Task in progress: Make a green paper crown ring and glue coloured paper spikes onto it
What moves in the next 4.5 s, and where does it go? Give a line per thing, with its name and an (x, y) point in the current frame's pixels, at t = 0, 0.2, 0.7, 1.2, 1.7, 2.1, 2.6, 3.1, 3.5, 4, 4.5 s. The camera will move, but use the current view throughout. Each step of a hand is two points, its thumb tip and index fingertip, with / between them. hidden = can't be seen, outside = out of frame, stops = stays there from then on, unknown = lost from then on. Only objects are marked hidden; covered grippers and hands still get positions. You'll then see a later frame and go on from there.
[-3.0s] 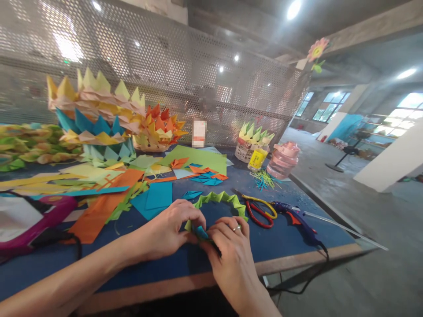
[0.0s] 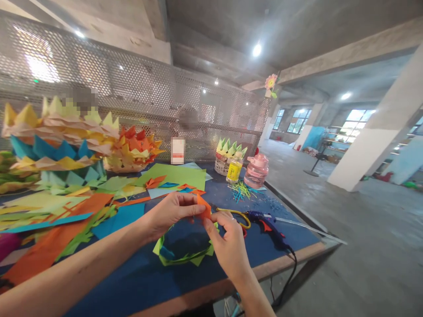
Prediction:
orange folded paper spike: (204, 209) (202, 214) (193, 199) (193, 199) (192, 202) (194, 206) (195, 208) stops
dark blue hot glue gun: (266, 225) (266, 225) (268, 223) (273, 218) (252, 227) (237, 229) (232, 231) (232, 233) (231, 233) (232, 235) (230, 236)
left hand: (208, 208)/(208, 213) (207, 210)/(206, 214) (197, 198)/(196, 202) (198, 199)/(194, 204) (197, 203)/(196, 201) (198, 202)/(197, 207) (197, 205)/(197, 211) stops
right hand: (205, 218)/(203, 227) (219, 220)/(212, 227) (275, 232)/(276, 235) (273, 221)/(267, 224) (244, 232)/(237, 233) (227, 244)/(227, 238) (222, 247)/(223, 237) (221, 244)/(219, 238) (220, 244)/(220, 236) (220, 246)/(222, 238) (218, 249)/(220, 239)

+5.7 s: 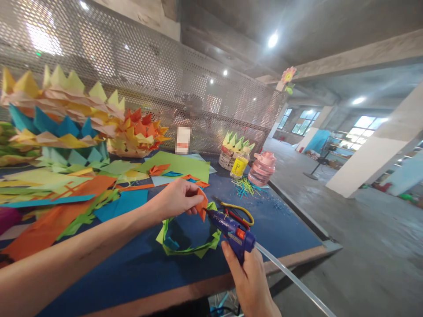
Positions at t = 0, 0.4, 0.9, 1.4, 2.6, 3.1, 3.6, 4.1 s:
orange folded paper spike: (202, 203) (202, 201) (201, 197) (200, 196) (200, 197) (201, 199) (198, 189) (199, 192)
left hand: (205, 200)/(205, 206) (205, 197)/(202, 204) (204, 194)/(202, 200) (203, 191)/(202, 199) (205, 194)/(202, 200) (205, 196)/(203, 202) (201, 186)/(200, 192) (202, 186)/(200, 194)
right hand: (227, 249)/(228, 238) (223, 251)/(225, 236) (225, 250)/(223, 237) (226, 252)/(226, 240) (225, 250)/(223, 238) (225, 246)/(222, 236) (227, 245)/(223, 241) (232, 242)/(225, 238)

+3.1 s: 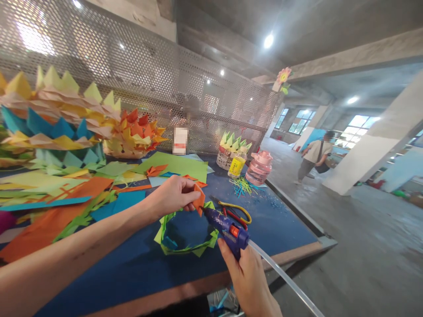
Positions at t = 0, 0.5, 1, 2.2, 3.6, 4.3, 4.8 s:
orange folded paper spike: (199, 198) (196, 189) (197, 191) (199, 196) (198, 192) (189, 214) (187, 231)
dark blue hot glue gun: (231, 232) (235, 234) (240, 235) (234, 234) (277, 211) (270, 220) (270, 220)
left hand: (203, 195)/(200, 201) (199, 185)/(197, 191) (200, 186)/(198, 193) (203, 192)/(202, 199) (202, 190)/(197, 196) (193, 207)/(194, 215) (184, 225)/(192, 233)
right hand: (223, 244)/(220, 235) (225, 243)/(220, 239) (230, 240)/(223, 237) (224, 247)/(223, 236) (274, 214)/(277, 229) (199, 256)/(201, 239) (193, 254)/(188, 258)

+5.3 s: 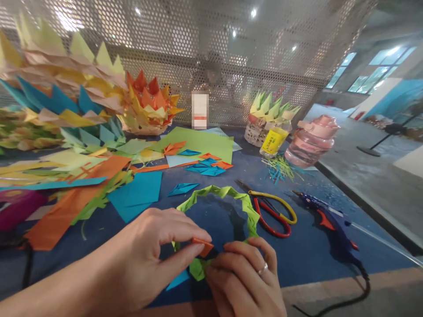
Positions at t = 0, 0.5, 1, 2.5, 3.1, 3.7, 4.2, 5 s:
orange folded paper spike: (204, 247) (204, 249) (205, 260) (207, 263) (207, 269) (197, 251) (193, 242) (190, 250)
blue folded paper spike: (178, 280) (178, 280) (178, 280) (178, 280) (188, 256) (181, 240) (177, 236) (172, 238)
left hand: (209, 243)/(216, 254) (207, 246)/(215, 256) (211, 250)/(217, 270) (196, 265)/(223, 261) (206, 262)/(203, 270) (200, 257)/(197, 258) (197, 254)/(199, 256) (182, 194)/(187, 186)
right hand: (218, 263)/(210, 274) (215, 265)/(213, 267) (216, 263)/(210, 274) (216, 267)/(208, 271) (208, 278)/(210, 278) (214, 259)/(209, 268) (211, 260)/(212, 263) (247, 258)/(237, 257)

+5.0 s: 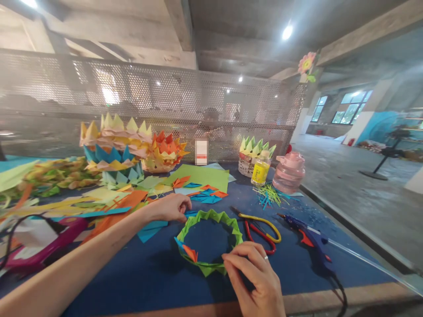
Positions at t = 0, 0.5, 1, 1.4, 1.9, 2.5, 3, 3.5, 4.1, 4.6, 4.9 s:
blue folded paper spike: (190, 213) (189, 195) (200, 205) (217, 210) (210, 209) (212, 209) (211, 214) (210, 217) (213, 226) stops
dark blue hot glue gun: (310, 240) (310, 240) (310, 240) (310, 240) (313, 243) (316, 243) (306, 252) (284, 255) (259, 259) (251, 258) (251, 258)
left hand: (185, 219)/(189, 212) (188, 201)/(187, 203) (203, 213)/(201, 212) (219, 209)/(215, 213) (214, 210)/(206, 213) (212, 213)/(217, 200) (216, 205)/(211, 215) (216, 208)/(210, 220) (218, 216)/(212, 228) (217, 218)/(206, 229) (217, 218)/(207, 230)
right hand: (232, 261)/(224, 259) (232, 260)/(227, 256) (241, 264)/(241, 272) (325, 275)/(327, 287) (315, 249)/(319, 257) (322, 250)/(318, 249) (299, 256)/(291, 259) unknown

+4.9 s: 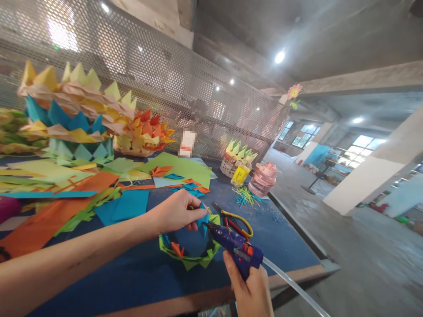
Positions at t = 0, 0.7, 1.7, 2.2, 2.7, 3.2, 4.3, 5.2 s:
blue folded paper spike: (203, 220) (201, 214) (200, 210) (200, 213) (200, 216) (201, 234) (198, 242) (200, 246)
dark blue hot glue gun: (241, 250) (241, 252) (284, 241) (285, 236) (281, 236) stops
left hand: (209, 213)/(197, 224) (209, 208)/(206, 215) (207, 203)/(204, 212) (207, 206)/(204, 213) (208, 210)/(204, 216) (208, 230)/(200, 242) (200, 240)/(197, 253) (200, 248)/(196, 264)
right hand: (231, 259)/(224, 252) (228, 263)/(227, 252) (274, 241)/(277, 255) (279, 233)/(282, 249) (271, 245)/(269, 244) (203, 264)/(200, 261) (200, 259)/(199, 263) (201, 257)/(203, 262)

